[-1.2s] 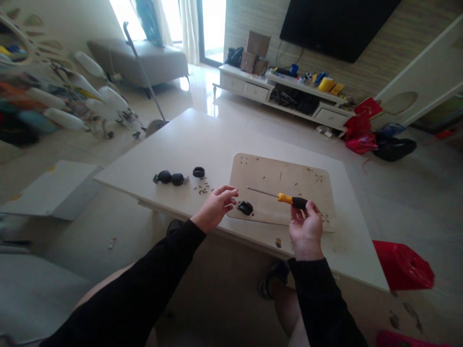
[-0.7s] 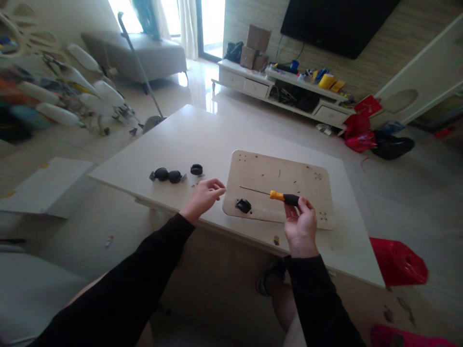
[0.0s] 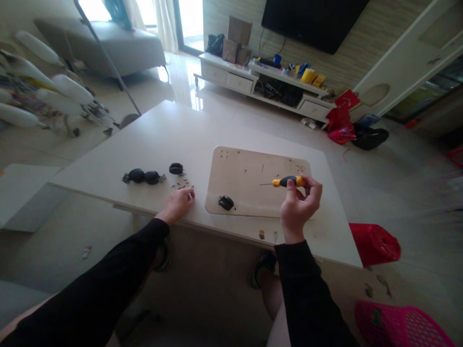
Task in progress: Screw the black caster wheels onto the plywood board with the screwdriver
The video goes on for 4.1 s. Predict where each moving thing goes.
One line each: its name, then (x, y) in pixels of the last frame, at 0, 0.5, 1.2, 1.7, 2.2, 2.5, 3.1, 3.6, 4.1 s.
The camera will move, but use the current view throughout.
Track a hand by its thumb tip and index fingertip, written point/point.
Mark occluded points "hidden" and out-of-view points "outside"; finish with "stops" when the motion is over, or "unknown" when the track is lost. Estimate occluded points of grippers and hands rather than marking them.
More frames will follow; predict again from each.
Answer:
yellow and black screwdriver: (282, 181) (276, 180) (312, 185) (303, 184) (304, 185) (304, 183) (304, 182) (314, 189) (318, 202)
left hand: (192, 200)/(195, 201) (197, 200)/(199, 196) (208, 201)/(212, 198) stops
right hand: (291, 180)/(299, 176) (275, 180)/(286, 171) (315, 185)/(333, 179) (306, 182)/(321, 177) (306, 184)/(322, 177) (307, 184)/(324, 174) (307, 186)/(326, 169) (322, 189)/(341, 180) (328, 207)/(344, 208)

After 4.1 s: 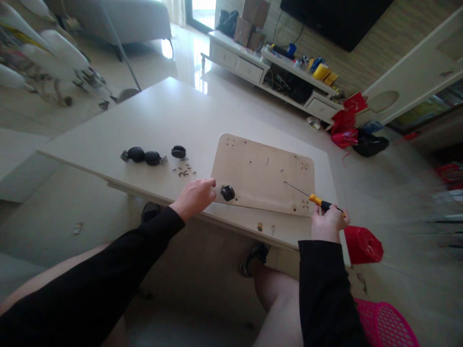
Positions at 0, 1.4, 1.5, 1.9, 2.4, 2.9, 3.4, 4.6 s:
yellow and black screwdriver: (318, 201) (263, 171) (258, 172) (249, 171) (249, 173) (249, 173) (237, 173) (233, 175)
left hand: (212, 191)/(214, 189) (216, 204)/(219, 199) (217, 208)/(221, 197) (219, 215)/(220, 201) (219, 216)/(218, 195) stops
right hand: (328, 206)/(343, 209) (272, 168)/(292, 157) (266, 168)/(286, 157) (256, 169)/(275, 158) (255, 170)/(274, 159) (254, 170)/(273, 159) (243, 175)/(255, 157) (233, 178)/(246, 162)

